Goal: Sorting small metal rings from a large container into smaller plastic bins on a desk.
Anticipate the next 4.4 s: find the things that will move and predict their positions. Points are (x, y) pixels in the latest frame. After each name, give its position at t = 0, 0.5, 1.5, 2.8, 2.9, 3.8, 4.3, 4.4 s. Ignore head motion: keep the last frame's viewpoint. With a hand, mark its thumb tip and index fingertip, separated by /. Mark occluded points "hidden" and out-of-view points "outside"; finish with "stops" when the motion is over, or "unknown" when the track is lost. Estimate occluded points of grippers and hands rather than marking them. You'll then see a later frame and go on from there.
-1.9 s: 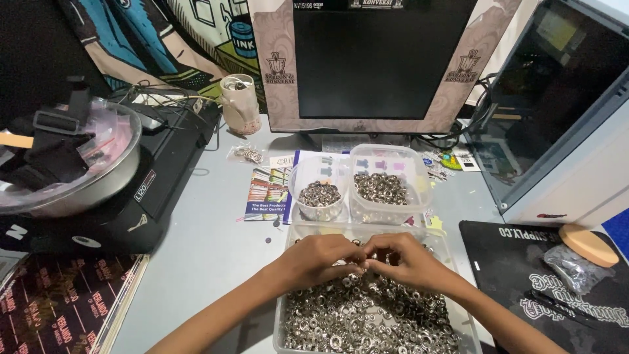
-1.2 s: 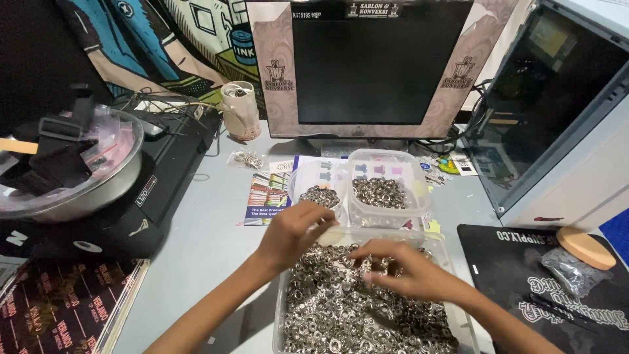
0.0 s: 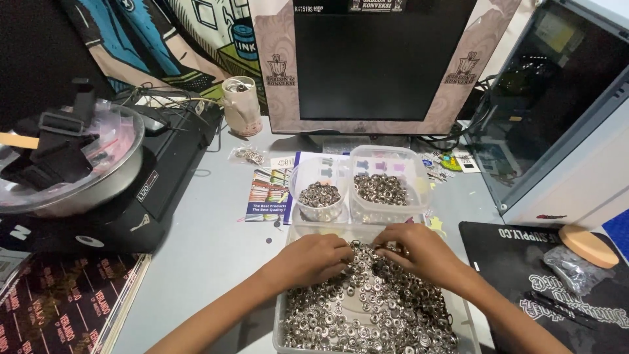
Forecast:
left hand: (342, 269)/(344, 259) (349, 264)/(350, 255) (344, 269)/(346, 264) (351, 281)/(360, 263) (350, 276)/(357, 263) (328, 213)/(328, 207) (330, 213)/(333, 193) (345, 232)/(351, 218)
right hand: (378, 253)/(374, 250) (360, 266)/(355, 262) (406, 199)/(402, 196) (359, 275)/(358, 269) (361, 277)/(355, 268) (361, 299)/(363, 284) (359, 289)/(364, 289) (358, 277)/(355, 274)

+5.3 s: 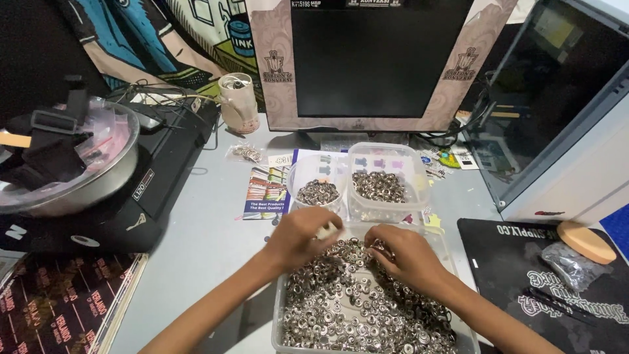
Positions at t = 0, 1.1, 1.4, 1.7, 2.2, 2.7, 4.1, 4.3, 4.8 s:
left hand: (341, 233)/(341, 231) (351, 282)/(355, 254) (334, 282)/(347, 267) (336, 283)/(346, 275) (336, 282)/(343, 277) (356, 348)/(347, 309) (355, 249)/(353, 245) (355, 246)/(354, 246) (357, 253)/(357, 250)
right hand: (369, 254)/(367, 247) (368, 264)/(359, 259) (371, 243)/(363, 238) (382, 229)/(377, 193) (390, 285)/(379, 262) (378, 325)/(390, 304) (363, 254)/(356, 247) stops

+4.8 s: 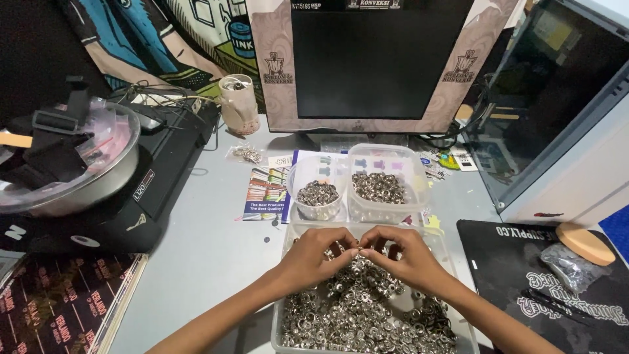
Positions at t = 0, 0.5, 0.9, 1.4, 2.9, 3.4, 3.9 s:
left hand: (357, 253)/(357, 250) (309, 190)/(307, 177) (348, 236)/(350, 219) (353, 262)/(359, 241) (353, 273)/(361, 260) (351, 267)/(352, 258) (356, 260)/(358, 245)
right hand: (362, 254)/(359, 248) (363, 260)/(358, 255) (369, 272)/(375, 271) (363, 258)/(359, 247) (364, 270)/(363, 261) (361, 264)/(357, 256) (360, 259)/(355, 253)

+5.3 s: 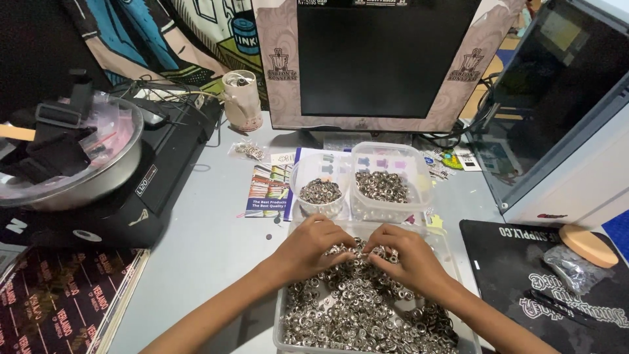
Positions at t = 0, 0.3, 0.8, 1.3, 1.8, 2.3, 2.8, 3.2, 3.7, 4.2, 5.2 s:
left hand: (352, 261)/(355, 248) (359, 262)/(360, 254) (347, 248)/(344, 248) (318, 198)/(317, 185) (363, 303)/(355, 252) (339, 348)/(355, 288) (335, 298)/(336, 286) (349, 268)/(356, 261) (364, 261)/(367, 256) (362, 257)/(365, 247) (325, 200)/(330, 194)
right hand: (368, 258)/(363, 254) (364, 260)/(361, 256) (367, 267)/(364, 271) (368, 271)/(358, 272) (377, 264)/(370, 260) (372, 346)/(355, 329) (412, 297)/(411, 311) (391, 275)/(383, 273) (374, 268)/(366, 266) (368, 253)/(363, 248) (376, 278)/(371, 269)

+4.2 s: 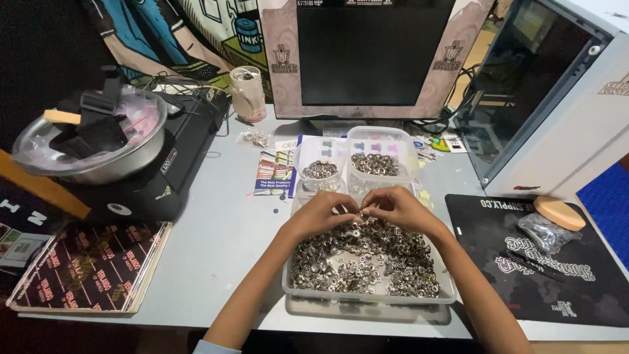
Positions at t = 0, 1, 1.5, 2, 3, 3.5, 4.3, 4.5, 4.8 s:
left hand: (358, 220)/(361, 213) (326, 174)/(330, 169) (353, 219)/(358, 211) (341, 230)/(346, 225) (350, 200)/(349, 184) (333, 181)/(334, 172) (316, 175)/(319, 172) (319, 161)/(322, 155) (301, 164)/(311, 156)
right hand: (363, 215)/(359, 212) (370, 237)/(367, 232) (364, 215)/(360, 209) (368, 198)/(366, 191) (368, 206)/(355, 185) (365, 219)/(354, 201) (363, 226)/(357, 223) stops

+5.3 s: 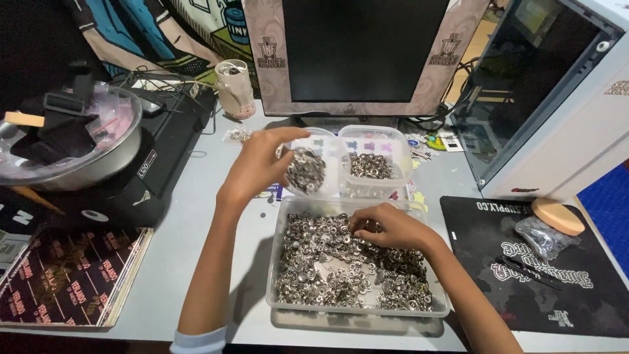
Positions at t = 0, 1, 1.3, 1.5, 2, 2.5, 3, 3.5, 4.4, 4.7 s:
small round clear plastic tub of metal rings: (307, 164) (339, 243) (336, 243) (334, 244) (332, 248) (335, 248) (339, 245) (331, 249) (335, 246) (332, 224)
left hand: (284, 155)/(308, 135) (317, 236)/(342, 212) (317, 237)/(341, 215) (317, 235)/(342, 214) (320, 236)/(343, 217) (324, 240)/(348, 220) (322, 238)/(346, 215) (319, 238)/(343, 213) (318, 238)/(341, 217) (306, 212)/(323, 192)
right hand: (354, 235)/(348, 230) (360, 217)/(352, 210) (372, 208)/(363, 205) (358, 220)/(347, 223) (346, 244)/(329, 243) (390, 271)/(352, 251) (339, 268)/(335, 261) (344, 240)/(328, 236) (378, 209)/(368, 199) (379, 210)/(371, 205)

